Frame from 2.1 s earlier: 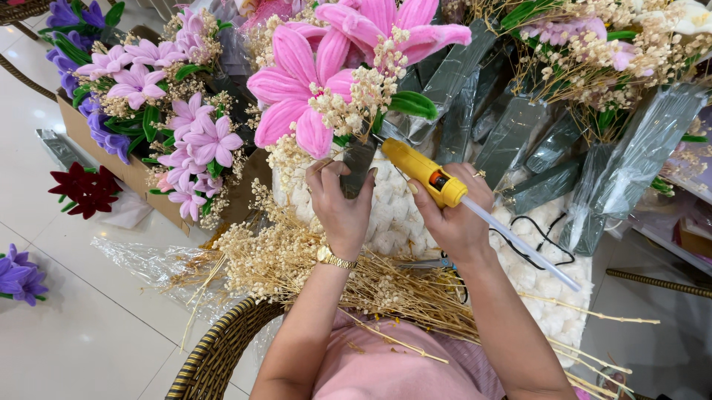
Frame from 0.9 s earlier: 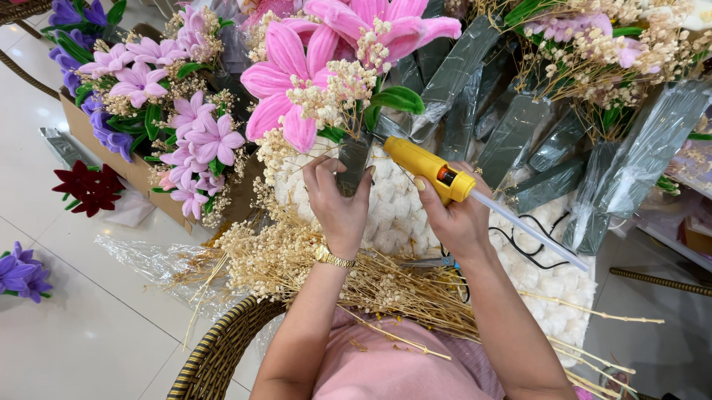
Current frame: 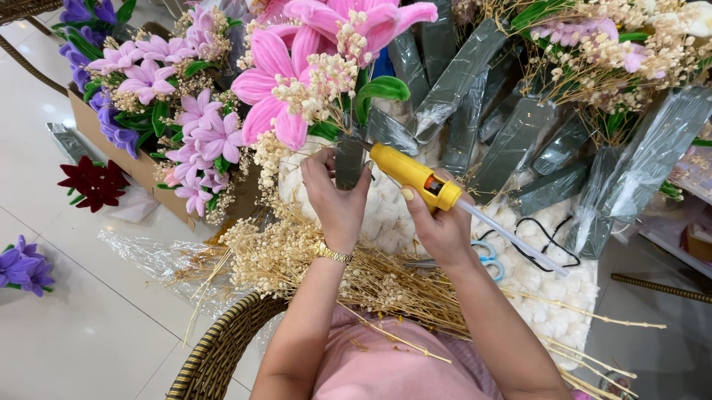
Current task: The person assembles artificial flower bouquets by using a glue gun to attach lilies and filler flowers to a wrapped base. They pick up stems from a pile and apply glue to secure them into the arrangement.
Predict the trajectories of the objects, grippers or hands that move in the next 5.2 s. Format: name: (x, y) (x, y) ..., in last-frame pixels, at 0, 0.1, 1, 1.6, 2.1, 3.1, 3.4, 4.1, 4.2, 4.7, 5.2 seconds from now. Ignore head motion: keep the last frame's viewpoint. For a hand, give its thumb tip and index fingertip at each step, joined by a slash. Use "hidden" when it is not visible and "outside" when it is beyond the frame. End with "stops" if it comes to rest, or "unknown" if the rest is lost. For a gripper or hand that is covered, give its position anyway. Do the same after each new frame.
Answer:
pink lily bouquet with wrapped foam base: (345, 91) (346, 92) (351, 89) (366, 103) (364, 102) (353, 80) (361, 80) (381, 97) (382, 101) stops
yellow hot glue gun: (415, 176) (416, 176) (450, 162) (420, 168) (422, 164) (452, 159) (461, 148) (425, 135) (425, 134) (446, 127) (474, 142)
left hand: (367, 166)/(333, 153) (368, 167)/(334, 154) (375, 165)/(339, 158) (380, 163)/(354, 149) (377, 162)/(350, 144) (374, 154)/(341, 143) (383, 159)/(351, 142) (392, 184)/(367, 149) (394, 186)/(369, 149) (395, 192)/(374, 155) (391, 189)/(368, 152)
right hand: (410, 189)/(412, 184) (410, 188)/(412, 184) (437, 168)/(436, 169) (409, 176)/(427, 187) (410, 171)/(425, 176) (444, 171)/(432, 174) (431, 155)/(437, 140) (404, 150)/(394, 108) (404, 148)/(394, 106) (423, 140)/(415, 102) (452, 147)/(452, 134)

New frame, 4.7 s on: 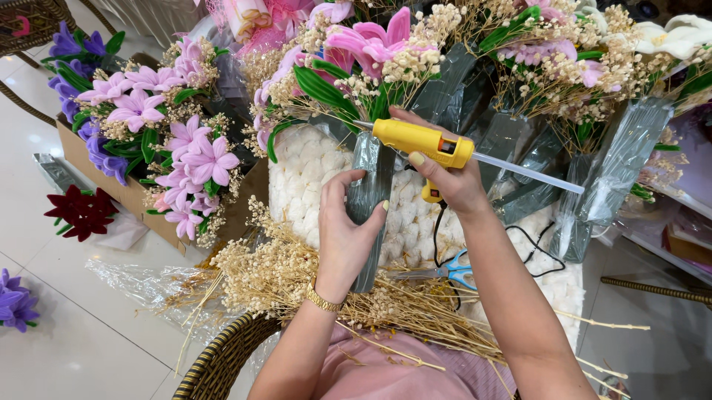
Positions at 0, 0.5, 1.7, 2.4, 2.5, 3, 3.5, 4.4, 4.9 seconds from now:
pink lily bouquet with wrapped foam base: (373, 120) (368, 122) (359, 115) (357, 107) (356, 107) (370, 104) (328, 84) (341, 98) (340, 97)
yellow hot glue gun: (424, 143) (453, 156) (434, 179) (425, 182) (423, 182) (447, 194) (437, 169) (398, 146) (396, 151)
left hand: (381, 206)/(359, 172) (377, 203)/(354, 169) (370, 197)/(348, 165) (372, 192)/(330, 159) (373, 194)/(333, 163) (384, 198)/(349, 164) (363, 164)/(327, 134) (370, 182)/(329, 152) (370, 181)/(330, 151)
right hand: (403, 156)/(394, 122) (432, 161)/(432, 150) (426, 183)/(419, 199) (421, 187)/(403, 202) (417, 187)/(403, 203) (448, 204)/(419, 211) (432, 176)/(417, 179) (392, 159)/(400, 162) (389, 164)/(399, 167)

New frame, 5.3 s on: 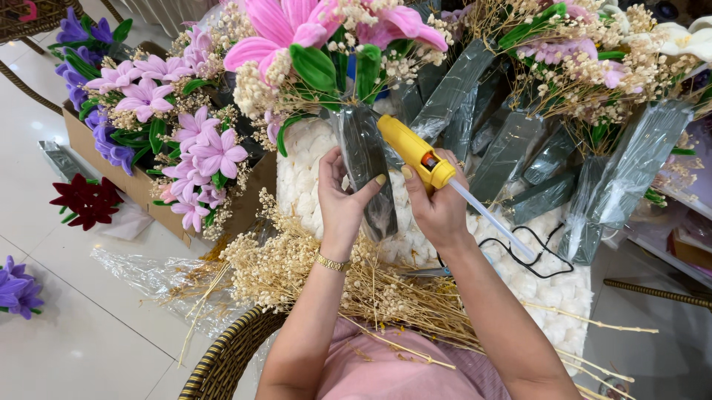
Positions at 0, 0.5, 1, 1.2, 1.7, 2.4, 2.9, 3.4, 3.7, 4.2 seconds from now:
pink lily bouquet with wrapped foam base: (349, 91) (355, 96) (356, 96) (356, 96) (350, 94) (327, 69) (358, 73) (369, 78) (364, 85) (368, 90)
yellow hot glue gun: (416, 151) (409, 152) (409, 152) (406, 153) (418, 158) (452, 161) (441, 175) (442, 183) (423, 171) (425, 175)
left hand: (387, 179)/(344, 146) (394, 185)/(353, 153) (393, 187)/(353, 155) (392, 187)/(351, 154) (378, 176)/(338, 152) (352, 159)/(306, 130) (358, 167)/(325, 131) (361, 166)/(330, 139) (371, 171)/(334, 144) (378, 174)/(339, 147)
right hand: (413, 165)/(415, 161) (403, 164)/(407, 160) (401, 164)/(406, 160) (399, 167)/(407, 162) (407, 175)/(400, 170) (449, 175)/(425, 179) (427, 195)/(426, 188) (424, 205)/(423, 199) (416, 184)/(422, 185) (418, 187)/(423, 188)

